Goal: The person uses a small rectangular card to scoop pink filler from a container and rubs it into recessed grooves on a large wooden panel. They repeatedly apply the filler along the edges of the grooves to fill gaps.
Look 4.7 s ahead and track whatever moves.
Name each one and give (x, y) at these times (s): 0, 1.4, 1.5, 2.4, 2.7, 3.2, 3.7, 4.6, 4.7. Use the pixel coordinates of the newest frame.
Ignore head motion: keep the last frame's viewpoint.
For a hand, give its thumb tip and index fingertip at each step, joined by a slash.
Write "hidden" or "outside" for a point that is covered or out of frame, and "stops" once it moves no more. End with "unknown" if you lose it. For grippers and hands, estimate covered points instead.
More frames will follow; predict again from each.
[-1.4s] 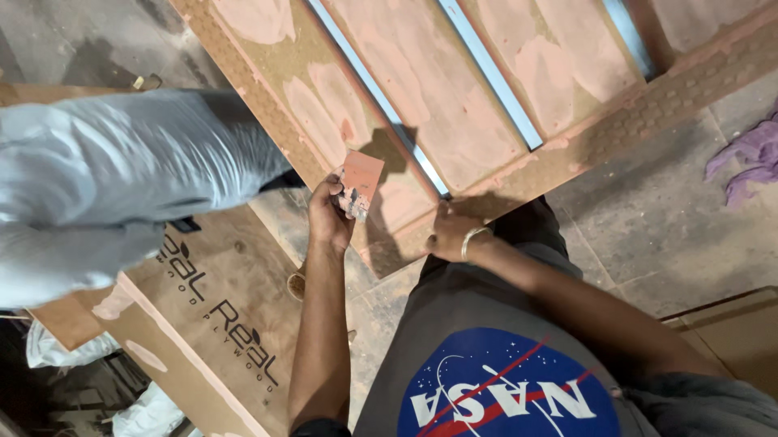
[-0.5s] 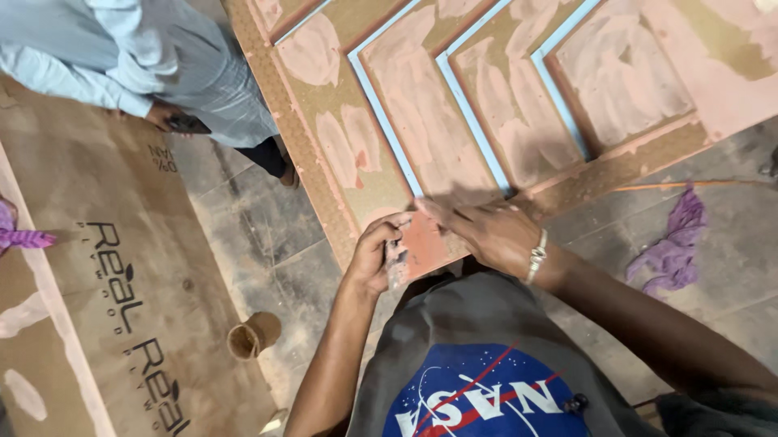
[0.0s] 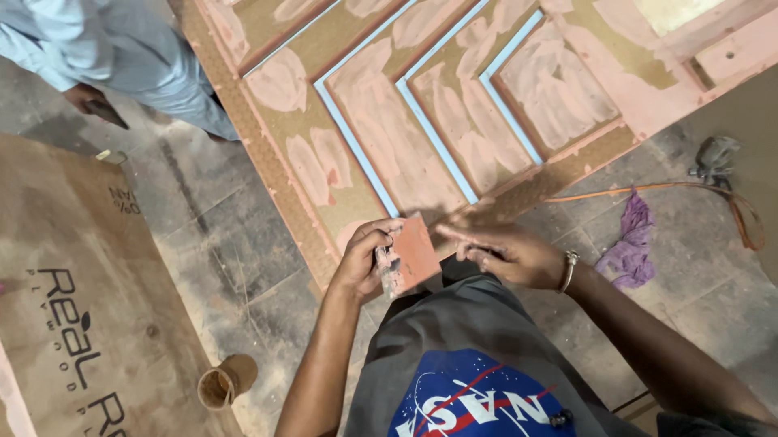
small rectangular putty scraper card: (408, 256) (479, 53) (476, 55) (473, 67) (468, 68) (463, 74) (443, 92) (451, 116) (455, 117)
left hand: (387, 241)/(405, 223) (462, 36)/(475, 34) (462, 32)/(475, 29) (461, 47)/(472, 45) (454, 49)/(466, 47) (449, 56)/(459, 53) (428, 73)/(439, 69) (435, 97)/(449, 91) (443, 95)/(458, 88)
right hand: (468, 259)/(437, 222) (477, 20)/(518, 11) (473, 39)/(504, 29) outside (458, 75)/(484, 63) (456, 53)/(479, 43) (483, 15)/(486, 26) (500, 95)/(471, 50) (504, 100)/(479, 57)

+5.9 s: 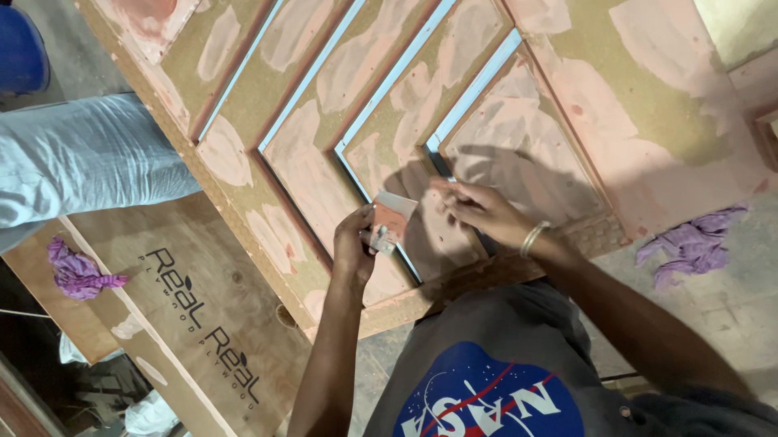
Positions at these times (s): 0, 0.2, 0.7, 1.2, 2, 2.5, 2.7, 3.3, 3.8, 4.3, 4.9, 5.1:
small rectangular putty scraper card: (389, 222) (392, 220) (387, 223) (387, 224) (386, 232) (393, 231) (407, 236) (243, 17) hidden hidden outside (284, 34)
left hand: (367, 219)/(382, 206) (368, 218)/(386, 202) (363, 218)/(378, 201) (366, 222)/(383, 205) (364, 226)/(381, 209) (370, 226)/(385, 212) (385, 225)/(401, 209) (274, 79)/(274, 71) (274, 74)/(232, 63) (273, 73)/(238, 64) (243, 69)/(233, 56) (298, 63)/(298, 58)
right hand: (457, 213)/(442, 191) (410, 174)/(436, 131) (421, 168)/(446, 131) (424, 174)/(425, 149) (431, 198)/(437, 183) (452, 235)/(461, 201) (440, 226)/(399, 181) (257, 35)/(261, 35) outside outside outside (309, 8)/(286, 10)

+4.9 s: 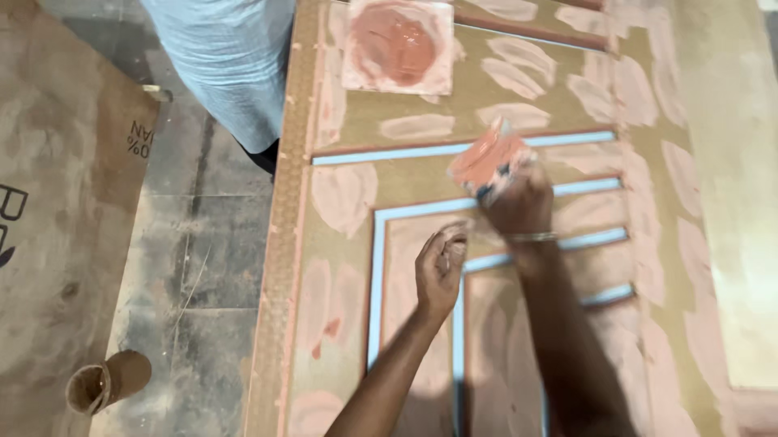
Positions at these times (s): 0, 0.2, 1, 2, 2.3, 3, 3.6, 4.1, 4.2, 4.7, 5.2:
small rectangular putty scraper card: (489, 161) (526, 273) (521, 362) (518, 389) (513, 385) (539, 436) (510, 409) (503, 418) (512, 430) (549, 427) (513, 406)
left hand: (461, 244)/(459, 227) (513, 294)/(513, 288) (508, 349)/(510, 349) (509, 377)/(519, 364) (506, 374)/(513, 363) (536, 413)/(547, 407) (501, 392)/(507, 384) (500, 401)/(509, 395) (509, 405)/(518, 402) (544, 411)/(551, 409) (503, 383)/(507, 380)
right hand: (525, 171)/(522, 178) (568, 289)/(551, 272) (610, 426)/(602, 401) (516, 340)/(523, 321) (531, 414)/(550, 384) outside outside/(550, 413) (549, 421)/(567, 381) outside/(555, 398) outside/(600, 404) outside/(586, 436)

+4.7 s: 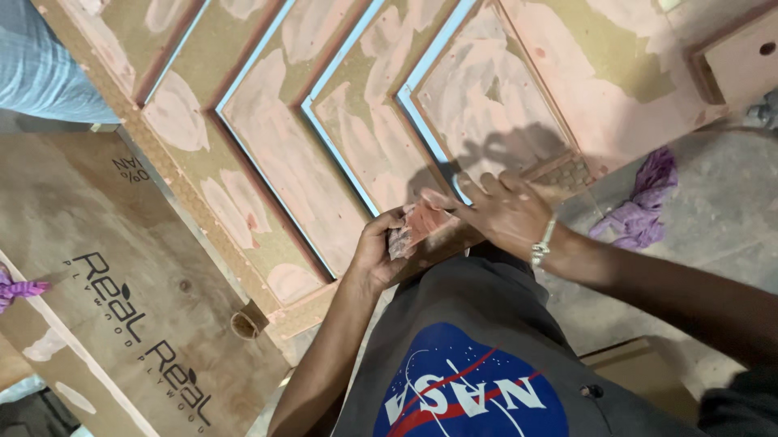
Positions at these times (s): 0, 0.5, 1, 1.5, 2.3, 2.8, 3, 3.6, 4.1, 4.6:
small rectangular putty scraper card: (419, 227) (413, 215) (405, 224) (397, 226) (377, 238) (405, 258) (436, 246) (444, 184) (431, 115) (407, 66)
left hand: (400, 220)/(422, 206) (389, 205)/(399, 196) (384, 215)/(397, 201) (381, 218)/(396, 202) (367, 229)/(380, 209) (394, 250)/(405, 233) (414, 232)/(428, 212) (414, 167)/(427, 147) (402, 104)/(415, 85) (383, 57)/(394, 33)
right hand: (471, 206)/(427, 187) (471, 241)/(445, 218) (438, 229)/(467, 185) (432, 203)/(469, 178) (414, 169)/(447, 135) (485, 250)/(436, 236) (463, 261)/(425, 217) (486, 180)/(441, 131) (467, 89)/(411, 91) (454, 5)/outside

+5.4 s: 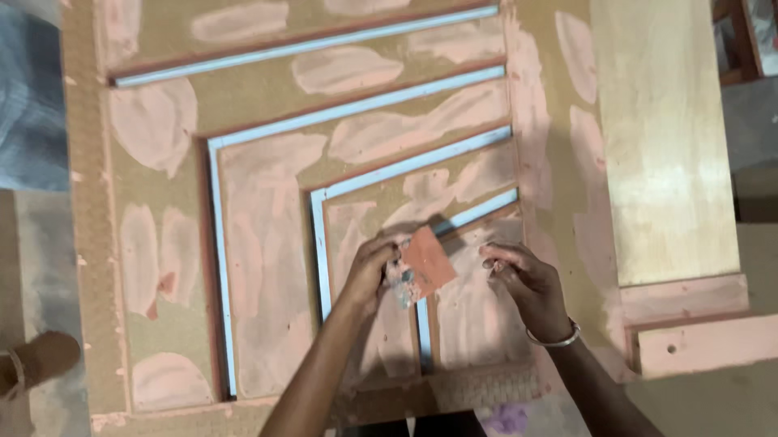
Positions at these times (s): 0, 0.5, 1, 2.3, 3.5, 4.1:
small rectangular putty scraper card: (422, 267) (373, 263) (379, 288) (437, 296) (402, 342) (432, 345)
left hand: (396, 254)/(408, 238) (347, 268)/(355, 252) (351, 287)/(360, 269) (411, 284)/(425, 271) (376, 324)/(390, 311) (407, 327)/(422, 317)
right hand: (499, 268)/(486, 250) (445, 261)/(431, 245) (455, 268)/(436, 245) (522, 272)/(509, 248) (468, 294)/(446, 279) (515, 291)/(507, 270)

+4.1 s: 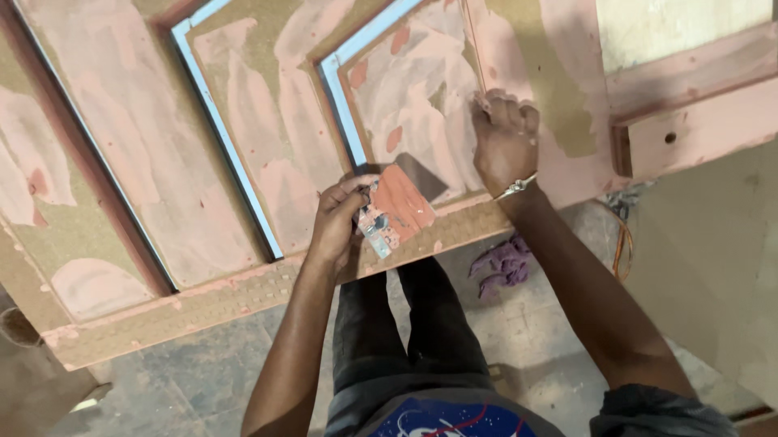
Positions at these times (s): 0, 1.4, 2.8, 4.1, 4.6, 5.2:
small rectangular putty scraper card: (394, 211) (397, 263) (421, 258) (325, 291) (291, 300) (279, 301)
left hand: (363, 197)/(378, 182) (376, 244)/(394, 232) (399, 240)/(415, 225) (302, 281)/(314, 265) (266, 286)/(278, 270) (258, 283)/(270, 267)
right hand: (485, 129)/(473, 104) (450, 246)/(418, 235) (491, 205)/(471, 186) (371, 240)/(341, 222) (322, 246)/(291, 226) (288, 280)/(259, 276)

